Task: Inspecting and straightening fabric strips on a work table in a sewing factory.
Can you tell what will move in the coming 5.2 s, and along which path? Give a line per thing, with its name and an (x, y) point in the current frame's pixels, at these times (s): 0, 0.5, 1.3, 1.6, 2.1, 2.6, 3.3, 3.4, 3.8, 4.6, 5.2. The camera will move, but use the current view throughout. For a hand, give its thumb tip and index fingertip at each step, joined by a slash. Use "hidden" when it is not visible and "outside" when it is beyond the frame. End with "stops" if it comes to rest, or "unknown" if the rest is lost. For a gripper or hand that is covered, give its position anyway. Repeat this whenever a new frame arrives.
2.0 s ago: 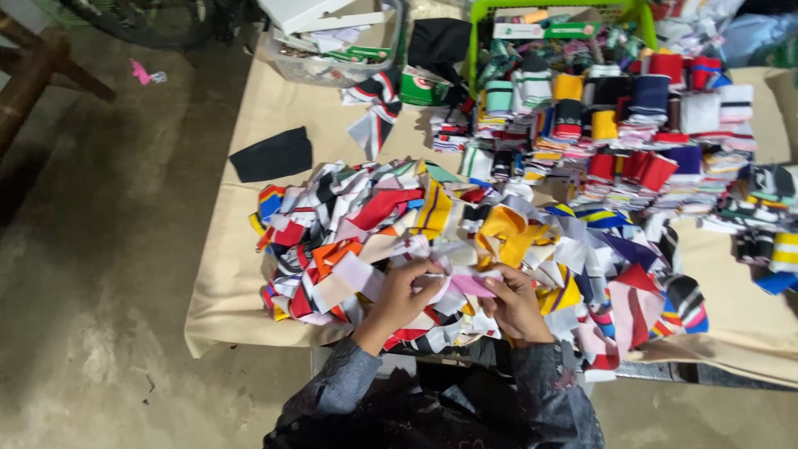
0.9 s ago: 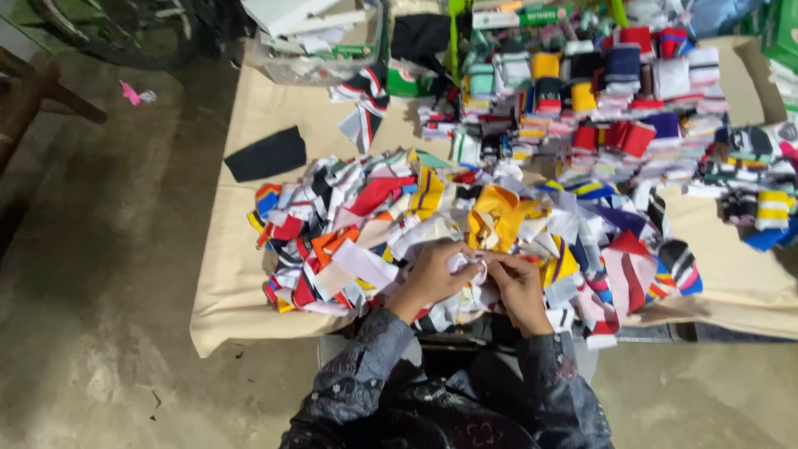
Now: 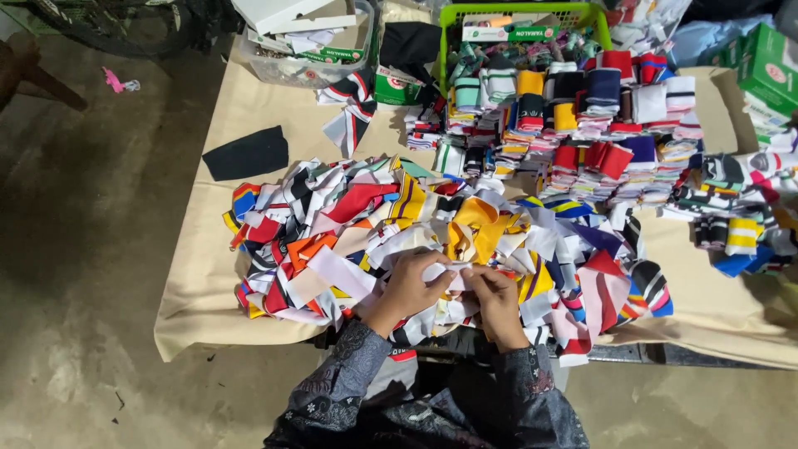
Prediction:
pale pink and white fabric strip: (453, 276) (448, 276) (470, 285) (479, 308) (500, 312) (498, 294) (438, 288) (437, 284) (416, 293) (441, 298) (446, 297)
left hand: (452, 274)/(452, 267) (448, 275)/(449, 270) (411, 298)/(409, 298) (369, 319)/(365, 322) (374, 311)/(369, 305) (404, 278)/(405, 279) (406, 282)/(411, 285) (408, 284)/(412, 284) (417, 302)/(418, 279) (440, 309)/(442, 309) (430, 308)/(431, 303)
right hand: (465, 270)/(460, 271) (468, 268)/(463, 271) (561, 278)/(551, 281) (621, 293)/(617, 287) (634, 323)/(627, 318) (603, 297)/(600, 293) (402, 293)/(398, 285) (409, 290)/(401, 282) (440, 291)/(428, 276) (442, 302)/(442, 274) (452, 296)/(458, 290)

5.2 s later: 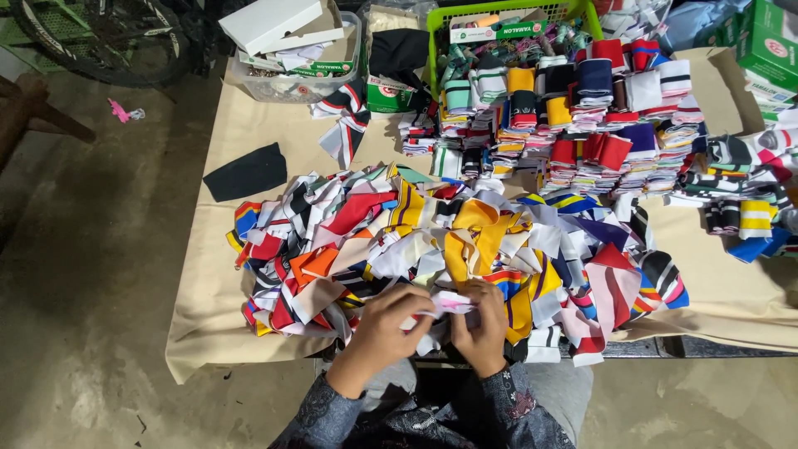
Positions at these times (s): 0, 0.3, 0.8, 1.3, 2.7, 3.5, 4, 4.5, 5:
pale pink and white fabric strip: (449, 303) (434, 298) (431, 296) (431, 289) (450, 288) (429, 285) (417, 282) stops
left hand: (433, 315)/(433, 310) (413, 305)/(412, 288) (406, 300)/(401, 288) (396, 288)/(393, 283) (410, 287)/(408, 281) (410, 289)/(407, 280) (406, 288)/(404, 277) (411, 289)/(405, 279) (414, 287)/(410, 278)
right hand: (456, 302)/(461, 295) (463, 298)/(463, 298) (470, 301)/(463, 300) (458, 296)/(461, 290) (494, 289)/(485, 283) (449, 282)/(451, 268) (407, 305)/(411, 282) (433, 280)/(440, 258) (442, 284)/(443, 268)

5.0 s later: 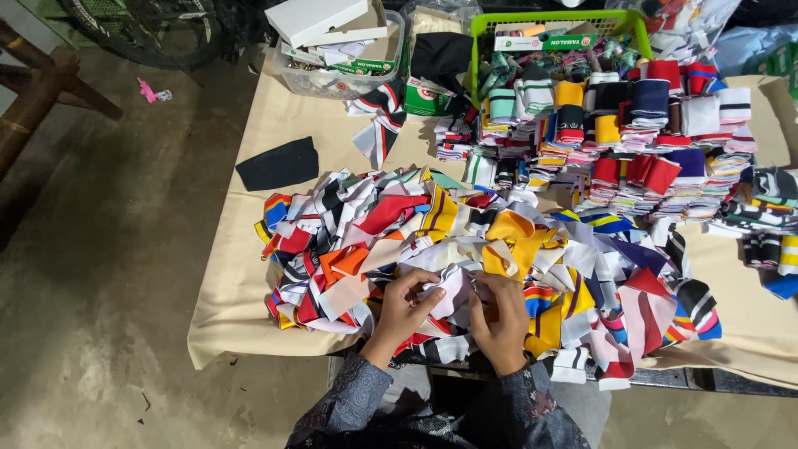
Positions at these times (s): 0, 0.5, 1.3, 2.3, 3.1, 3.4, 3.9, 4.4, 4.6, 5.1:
right hand: (473, 292)/(476, 276) (483, 295)/(484, 283) (477, 299)/(480, 283) (476, 300)/(477, 287) (473, 298)/(475, 287) (471, 300)/(470, 291) (465, 304)/(470, 289) (459, 309)/(469, 286) (462, 306)/(457, 287) (481, 301)/(478, 294)

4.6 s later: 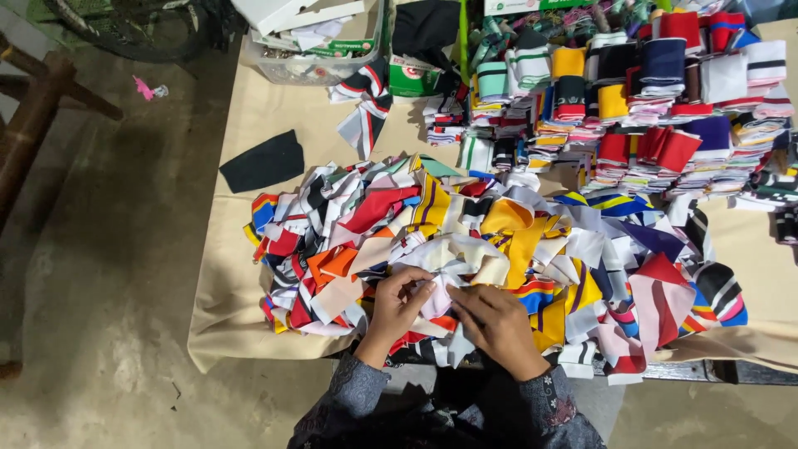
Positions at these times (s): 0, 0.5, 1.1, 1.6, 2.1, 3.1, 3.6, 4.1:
pale pink and white fabric strip: (439, 296) (454, 302) (485, 279) hidden hidden (534, 305) stops
yellow fabric strip with dark stripes: (430, 202) (430, 202) (430, 202) (430, 202) (430, 202) (424, 207) (420, 210) (410, 227)
left hand: (432, 287)/(433, 282) (439, 298)/(439, 292) (429, 287)/(433, 274) (432, 287)/(434, 276) (449, 291)/(449, 284) (475, 174)/(477, 163) (403, 156)/(402, 144) (376, 164)/(379, 157)
right hand: (454, 309)/(448, 289) (474, 303)/(472, 294) (474, 306)/(467, 296) (472, 312)/(464, 289) (502, 316)/(516, 274) (510, 303)/(536, 275) (509, 301)/(529, 279) (511, 302)/(527, 282)

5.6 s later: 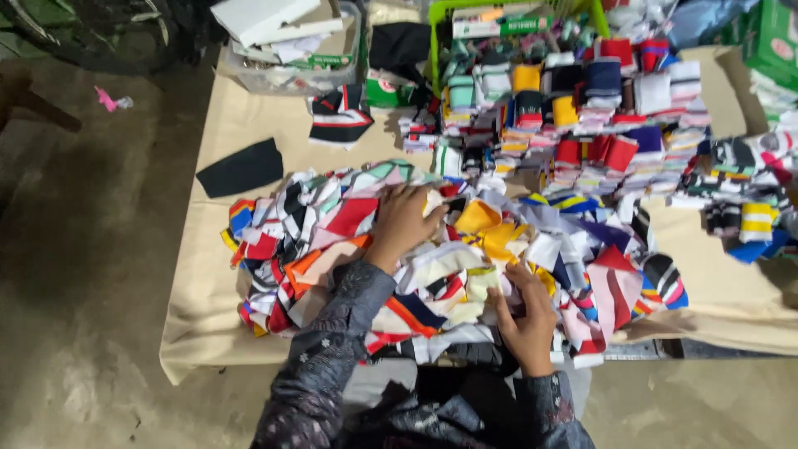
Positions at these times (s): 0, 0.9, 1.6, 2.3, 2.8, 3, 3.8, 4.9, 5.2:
orange and peach fabric strip: (318, 272) (327, 255) (375, 284) (351, 286) (446, 304) (471, 327) (391, 335) (444, 337) (435, 337)
left hand: (444, 206)/(433, 189) (310, 267)/(314, 257) (404, 281)/(397, 308) (424, 302)/(410, 314) (427, 304)/(423, 306) (448, 330)/(445, 317) (475, 370)/(476, 363) (418, 282)/(423, 270) (423, 256)/(420, 227)
right hand: (493, 290)/(504, 273) (491, 288)/(504, 272) (492, 291)/(503, 276) (417, 311)/(416, 297) (509, 293)/(505, 305) (555, 313)/(548, 343) (432, 385)/(436, 372) (497, 342)/(492, 353) (486, 345)/(481, 359)

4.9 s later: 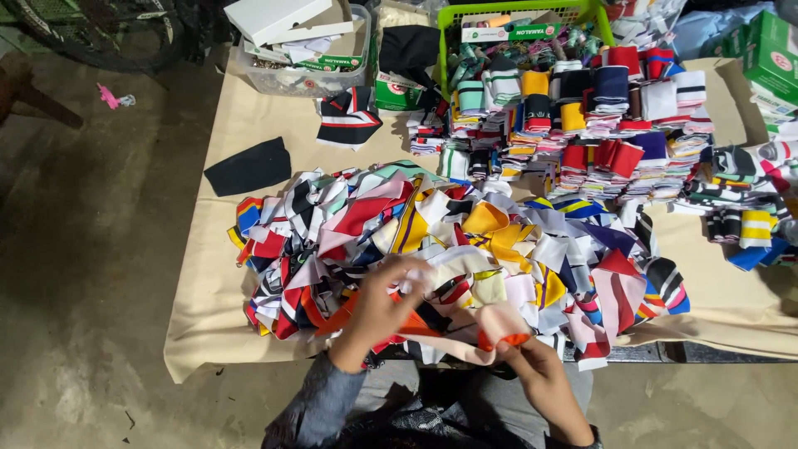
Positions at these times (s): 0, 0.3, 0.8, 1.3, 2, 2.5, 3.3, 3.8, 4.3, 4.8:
orange and peach fabric strip: (449, 340) (440, 341) (477, 280) (472, 316) (416, 342) (615, 274) (486, 215) stops
bright pink and white fabric strip: hidden hidden hidden hidden hidden hidden hidden (514, 276) (512, 228) (526, 228)
left hand: (425, 285)/(430, 273) (429, 259)/(427, 230) (427, 257)/(421, 235) (425, 284)/(420, 266) (447, 354)/(471, 335) (386, 223)/(375, 212) (397, 229)/(395, 218) (395, 228)/(394, 222) (395, 229)/(395, 223) (484, 304)/(496, 271)
right hand: (501, 346)/(496, 357) (491, 348)/(485, 362) (527, 278)/(518, 266) (516, 302)/(506, 293) (434, 390)/(431, 372) (602, 268)/(590, 276) (474, 359)/(495, 281) (536, 275)/(532, 290) (467, 277)/(480, 269) (522, 287)/(521, 272)

